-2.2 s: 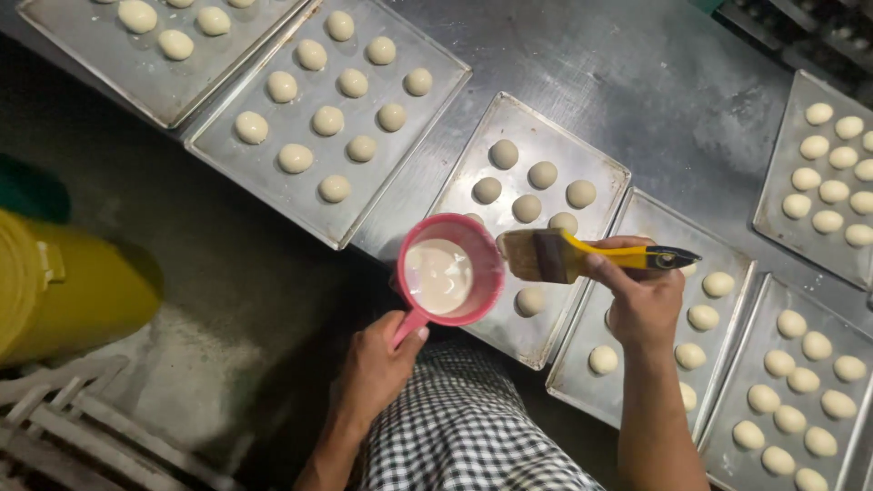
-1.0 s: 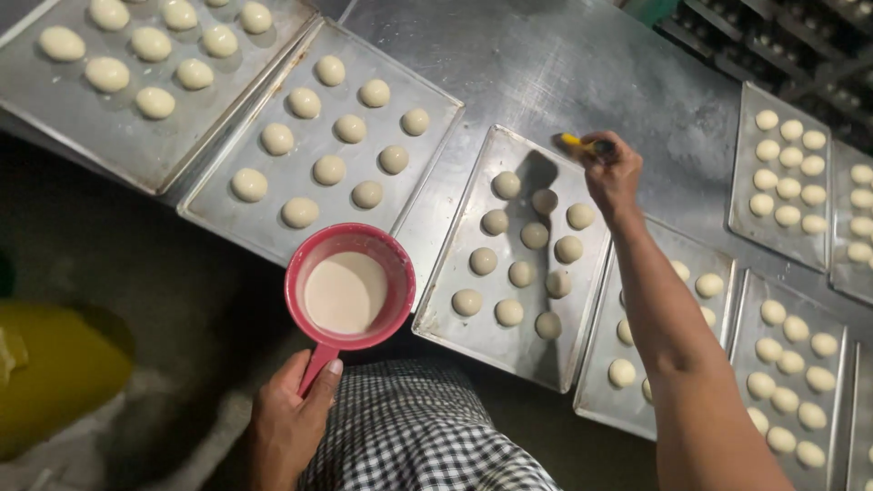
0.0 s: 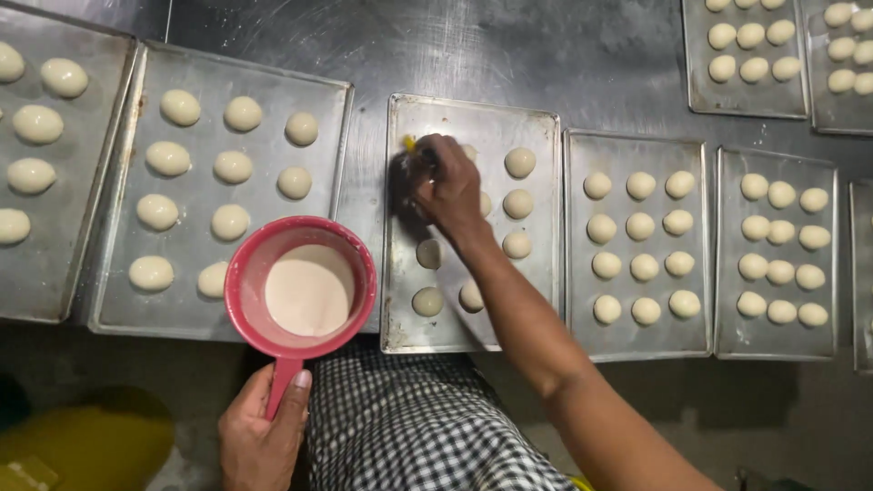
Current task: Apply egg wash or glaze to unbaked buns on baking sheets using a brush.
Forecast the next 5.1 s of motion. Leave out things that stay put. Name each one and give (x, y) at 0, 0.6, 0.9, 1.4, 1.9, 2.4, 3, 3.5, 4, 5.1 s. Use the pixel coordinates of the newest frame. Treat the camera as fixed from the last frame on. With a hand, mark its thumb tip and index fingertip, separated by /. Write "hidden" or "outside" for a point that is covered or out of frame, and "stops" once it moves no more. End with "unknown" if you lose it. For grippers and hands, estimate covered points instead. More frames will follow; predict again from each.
pink plastic cup with handle: (301, 289) (311, 265) (301, 263) (294, 277) (272, 284) (260, 288) (248, 284) (234, 300) (261, 276) (309, 257)
yellow and black handled brush: (416, 154) (609, 142) (591, 161) (541, 175) (517, 165) (533, 137) (498, 166) (472, 167) (487, 162) (493, 207)
round pale dough bun: (467, 155) (467, 155) (467, 155) (495, 173) (460, 157) (498, 157) stops
left hand: (304, 377)/(305, 368) (304, 350)/(302, 349) (295, 350)/(294, 348) (290, 364)/(292, 355) (279, 370)/(278, 360) (267, 378)/(261, 362) (260, 372)/(260, 363) (247, 386)/(244, 373) (270, 365)/(269, 357) (296, 340)/(291, 337)
right hand: (427, 163)/(430, 140) (607, 142)/(619, 141) (588, 170)/(592, 152) (494, 167)/(511, 153) (470, 171)/(473, 136) (517, 167)/(529, 138) (442, 174)/(441, 132) (427, 175)/(425, 151) (442, 169)/(442, 137) (489, 215)/(496, 204)

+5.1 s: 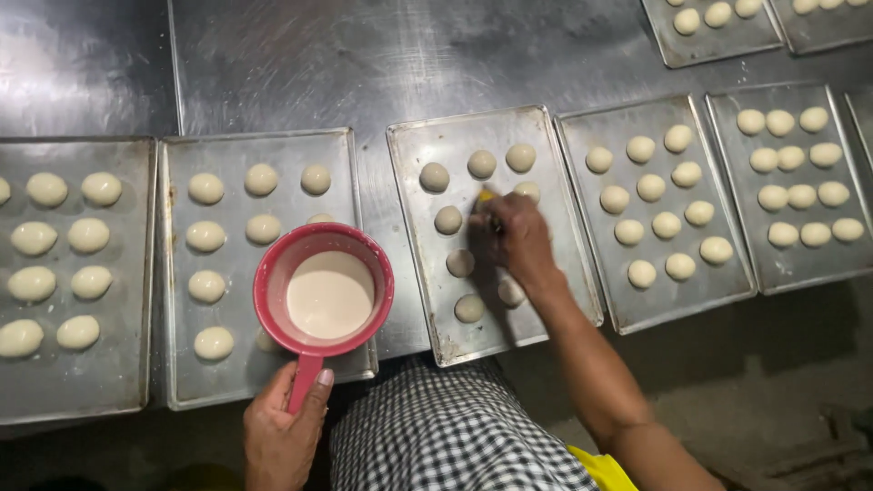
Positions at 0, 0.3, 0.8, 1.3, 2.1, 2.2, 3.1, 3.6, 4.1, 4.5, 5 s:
pink plastic cup with handle: (323, 291) (328, 283) (326, 272) (359, 270) (375, 293) (378, 300) (504, 385) (536, 391) (503, 371) (457, 370) (446, 417)
yellow and black handled brush: (488, 207) (589, 185) (534, 228) (487, 287) (652, 299) (608, 293) (549, 362) (564, 374) (578, 372) (605, 273) (550, 161)
left hand: (327, 372)/(321, 370) (326, 367)/(320, 365) (322, 357)/(315, 356) (349, 352)/(344, 350) (363, 373)/(353, 366) (366, 381)/(357, 370) (512, 457)/(496, 451) (556, 458)/(542, 450) (530, 446)/(510, 435) (491, 447)/(474, 438) (508, 481)/(492, 471)
right hand: (486, 216)/(491, 203) (593, 172)/(596, 177) (547, 223)/(546, 220) (508, 283)/(509, 269) (647, 297)/(646, 281) (607, 298)/(611, 281) (539, 374)/(546, 362) (552, 382)/(550, 368) (574, 382)/(575, 370) (607, 266)/(602, 256) (544, 156)/(546, 153)

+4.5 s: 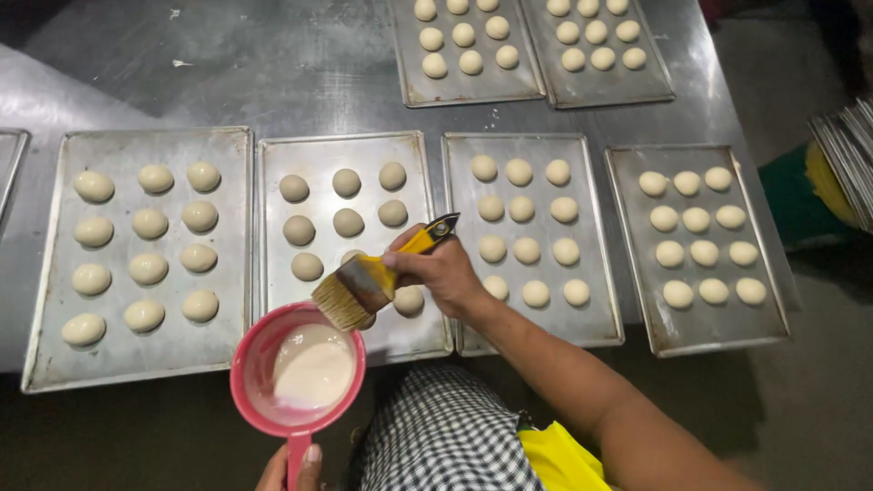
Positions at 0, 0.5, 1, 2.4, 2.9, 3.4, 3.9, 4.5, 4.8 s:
pink plastic cup with handle: (297, 370) (263, 413) (255, 408) (201, 285) (219, 271) (243, 251) (250, 249) (254, 242) (251, 236)
yellow and black handled brush: (389, 269) (397, 169) (406, 308) (444, 318) (448, 127) (401, 161) (565, 154) (501, 184) (550, 178)
left hand: (313, 450)/(304, 442) (309, 483)/(303, 474) (306, 473)/(301, 465) (223, 360)/(221, 362) (226, 351)/(227, 349) (237, 328)/(239, 329) (237, 322)/(238, 320) (235, 315)/(238, 313) (233, 315)/(239, 311)
right hand: (386, 261)/(392, 253) (389, 164)/(396, 162) (411, 306)/(407, 291) (448, 313)/(440, 308) (456, 115)/(463, 117) (408, 168)/(409, 158) (556, 146)/(561, 150) (501, 177)/(513, 174) (546, 180)/(552, 174)

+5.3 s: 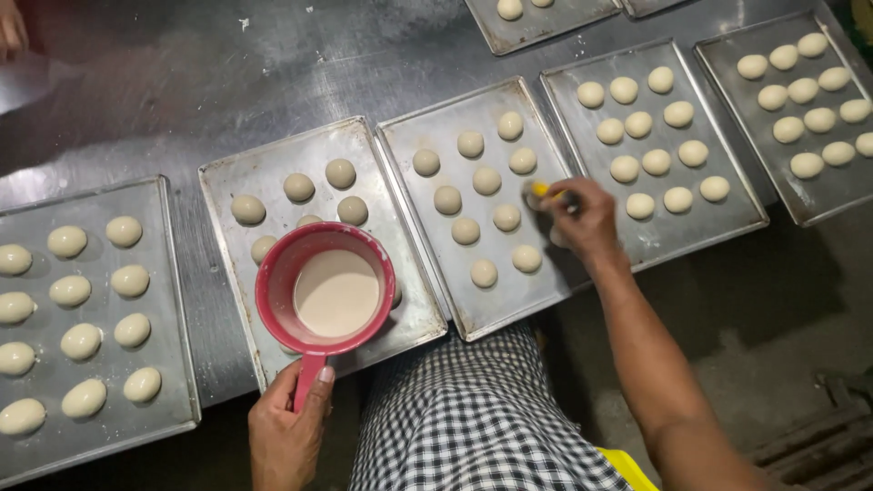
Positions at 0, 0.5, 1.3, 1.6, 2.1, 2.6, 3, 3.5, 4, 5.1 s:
pink plastic cup with handle: (325, 289) (323, 291) (324, 298) (320, 292) (339, 287) (338, 290) (333, 298) (333, 296) (314, 308) (447, 308)
yellow and black handled brush: (550, 195) (575, 205) (612, 190) (623, 224) (645, 228) (572, 239) (585, 222) (527, 252) (503, 210) (607, 201)
left hand: (327, 371)/(325, 364) (324, 374)/(323, 365) (326, 379)/(323, 372) (326, 375)/(322, 367) (338, 373)/(336, 367) (338, 373)/(336, 364) (335, 375)/(332, 370) (335, 376)/(332, 370) (326, 392)/(323, 386) (476, 382)/(460, 373)
right hand: (554, 201)/(558, 191) (575, 201)/(585, 196) (615, 186)/(628, 182) (616, 217)/(628, 215) (651, 226)/(665, 223) (573, 240)/(582, 231) (583, 209)/(592, 204) (526, 246)/(534, 239) (507, 209)/(516, 196) (589, 206)/(603, 185)

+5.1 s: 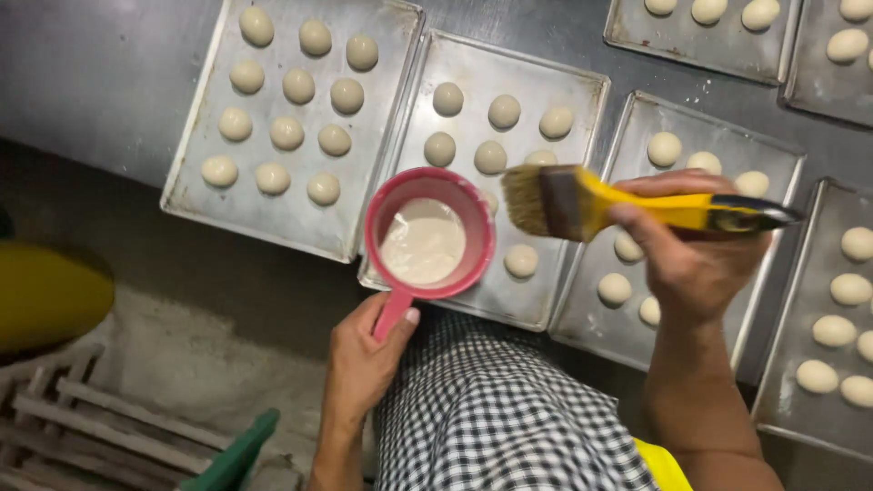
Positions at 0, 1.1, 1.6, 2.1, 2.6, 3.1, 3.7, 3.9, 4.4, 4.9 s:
pink plastic cup with handle: (428, 235) (545, 375) (521, 357) (466, 329) (471, 313) (452, 272) (429, 216) (428, 202) (461, 186) (485, 176)
yellow and black handled brush: (638, 210) (603, 395) (638, 348) (699, 172) (613, 314) (757, 119) (800, 278) (666, 279) (776, 334) (706, 255)
left hand: (413, 313)/(406, 298) (529, 444)/(515, 437) (509, 433)/(497, 412) (490, 408)/(475, 401) (504, 390)/(495, 382) (466, 353)/(458, 345) (423, 296)/(414, 290) (418, 285)/(412, 279) (438, 262)/(436, 255) (457, 252)/(454, 246)
right hand: (616, 206)/(644, 192) (594, 392)/(611, 398) (657, 348)/(664, 328) (704, 156)/(716, 150) (630, 308)/(622, 300) (753, 132)/(760, 121) (772, 277)/(791, 275) (661, 279)/(672, 276) (756, 324)/(776, 328) (703, 252)/(722, 251)

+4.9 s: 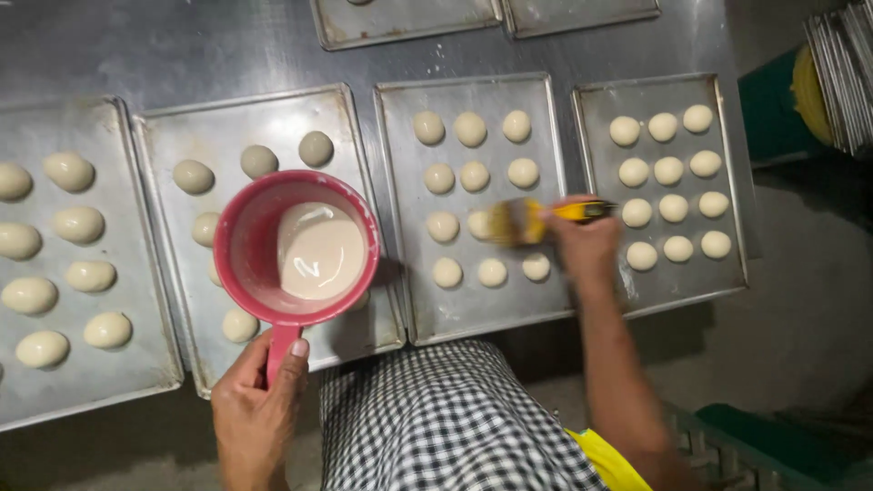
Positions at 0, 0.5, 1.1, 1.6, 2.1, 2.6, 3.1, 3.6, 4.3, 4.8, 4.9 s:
pink plastic cup with handle: (296, 248) (278, 242) (279, 244) (265, 253) (242, 301) (237, 339) (241, 363) (354, 355) (378, 349) (385, 338) (385, 334)
yellow and black handled brush: (546, 218) (434, 205) (532, 116) (581, 106) (461, 93) (504, 113) (443, 167) (416, 330) (399, 320) (400, 328) (402, 321)
left hand: (298, 342)/(299, 332) (287, 334)/(288, 328) (288, 335)/(289, 327) (279, 351)/(274, 335) (275, 398)/(270, 381) (276, 427)/(271, 412) (283, 446)/(284, 433) (366, 433)/(357, 417) (386, 427)/(379, 408) (397, 410)/(393, 396) (399, 405)/(394, 390)
right hand: (542, 217)/(556, 210) (442, 202)/(447, 190) (524, 115)/(529, 108) (575, 88)/(586, 90) (459, 78)/(474, 68) (501, 138)/(498, 123) (450, 181)/(443, 169) (404, 342)/(419, 312) (395, 331)/(396, 311) (397, 331)/(396, 330) (396, 326)/(396, 326)

